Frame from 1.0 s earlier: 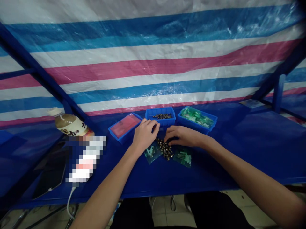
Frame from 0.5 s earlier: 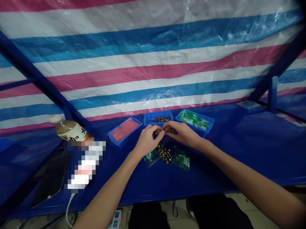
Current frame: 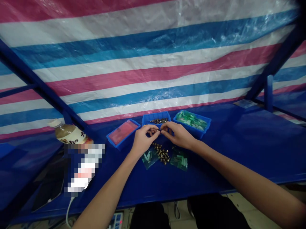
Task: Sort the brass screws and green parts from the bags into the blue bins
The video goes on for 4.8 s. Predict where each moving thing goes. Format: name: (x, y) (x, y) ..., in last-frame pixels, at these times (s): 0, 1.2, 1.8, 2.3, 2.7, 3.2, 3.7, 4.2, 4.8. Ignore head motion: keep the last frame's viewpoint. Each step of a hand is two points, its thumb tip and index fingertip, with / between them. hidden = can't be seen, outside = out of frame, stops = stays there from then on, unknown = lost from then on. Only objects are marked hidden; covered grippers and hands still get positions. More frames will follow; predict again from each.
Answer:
small brass and black screw: hidden hidden hidden hidden (159, 133) (160, 131) (159, 124) hidden hidden
left hand: (158, 132)/(158, 129) (154, 131)/(154, 121) (155, 131)/(156, 123) (152, 130)/(156, 125) (158, 132)/(159, 131) (160, 132)/(160, 130) (159, 132)/(158, 124) (149, 133)/(151, 131) (151, 133)/(156, 132)
right hand: (162, 132)/(160, 130) (161, 142)/(157, 144) (163, 143)/(158, 147) (164, 146)/(160, 147) (163, 136)/(160, 135) (162, 132)/(159, 131) (161, 124)/(161, 126) (158, 141)/(150, 139) (161, 134)/(156, 133)

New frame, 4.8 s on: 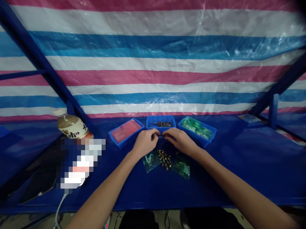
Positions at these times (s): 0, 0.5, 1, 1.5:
left hand: (156, 135)/(160, 135) (165, 138)/(165, 139) (166, 138)/(166, 138) (165, 135)/(164, 133)

